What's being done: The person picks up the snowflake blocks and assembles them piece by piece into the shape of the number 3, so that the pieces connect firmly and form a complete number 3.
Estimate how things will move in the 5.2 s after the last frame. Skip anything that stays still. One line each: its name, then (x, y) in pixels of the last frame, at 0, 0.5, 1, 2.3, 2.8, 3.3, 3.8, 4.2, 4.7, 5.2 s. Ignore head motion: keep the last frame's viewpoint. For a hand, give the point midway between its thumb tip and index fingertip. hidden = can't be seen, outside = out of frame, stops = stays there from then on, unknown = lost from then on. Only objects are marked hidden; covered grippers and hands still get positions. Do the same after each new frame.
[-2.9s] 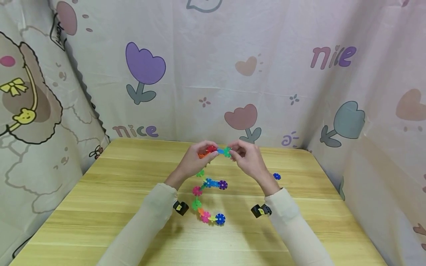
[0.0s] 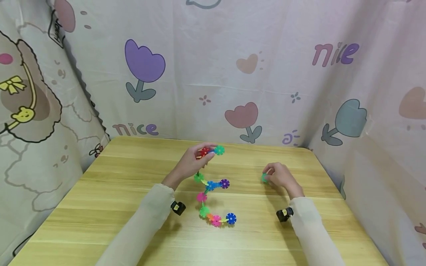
multicolored snowflake block assembly: (211, 186) (212, 185) (213, 186) (219, 188) (223, 184) (219, 185) stops
mint green snowflake block: (264, 178) (242, 162) (231, 156) (228, 157) (229, 157) (221, 156) stops
dark blue snowflake block: (278, 176) (278, 176) (278, 176) (278, 176) (278, 176) (277, 175) (277, 175) (275, 177) (263, 170) (239, 160)
right hand: (261, 177) (239, 160) (227, 153) (223, 152) (224, 154) (253, 162) (273, 177) (272, 180) (259, 169) (235, 160)

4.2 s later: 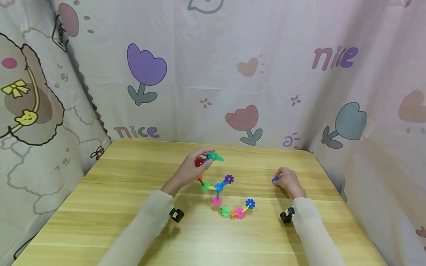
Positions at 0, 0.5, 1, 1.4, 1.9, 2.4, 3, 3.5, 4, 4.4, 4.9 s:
multicolored snowflake block assembly: (218, 188) (218, 188) (219, 188) (220, 188) (222, 189) (224, 189) (222, 187) (212, 172) (212, 173) (216, 163) (219, 171)
mint green snowflake block: (220, 159) (219, 158) (221, 158) (221, 158) (222, 159) (221, 158) (219, 154) (197, 146) (194, 153) (191, 159) (189, 166)
dark blue snowflake block: (276, 180) (264, 172) (239, 162) (233, 161) (229, 161) (227, 161) (226, 155) (203, 144) (194, 149) (191, 163) (191, 173)
left hand: (210, 157) (209, 157) (210, 157) (211, 157) (211, 157) (212, 155) (209, 152) (188, 146) (185, 151) (184, 157) (190, 156)
right hand: (272, 182) (260, 171) (236, 162) (228, 161) (223, 161) (222, 160) (226, 156) (223, 181) (218, 184) (226, 164) (231, 177)

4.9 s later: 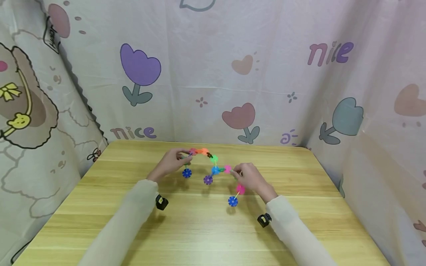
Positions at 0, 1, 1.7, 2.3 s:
multicolored snowflake block assembly: (216, 171) (222, 177) stops
mint green snowflake block: (185, 166) (207, 161) stops
dark blue snowflake block: (187, 173) (205, 164) stops
left hand: (187, 156) (199, 164) stops
right hand: (228, 176) (222, 191) stops

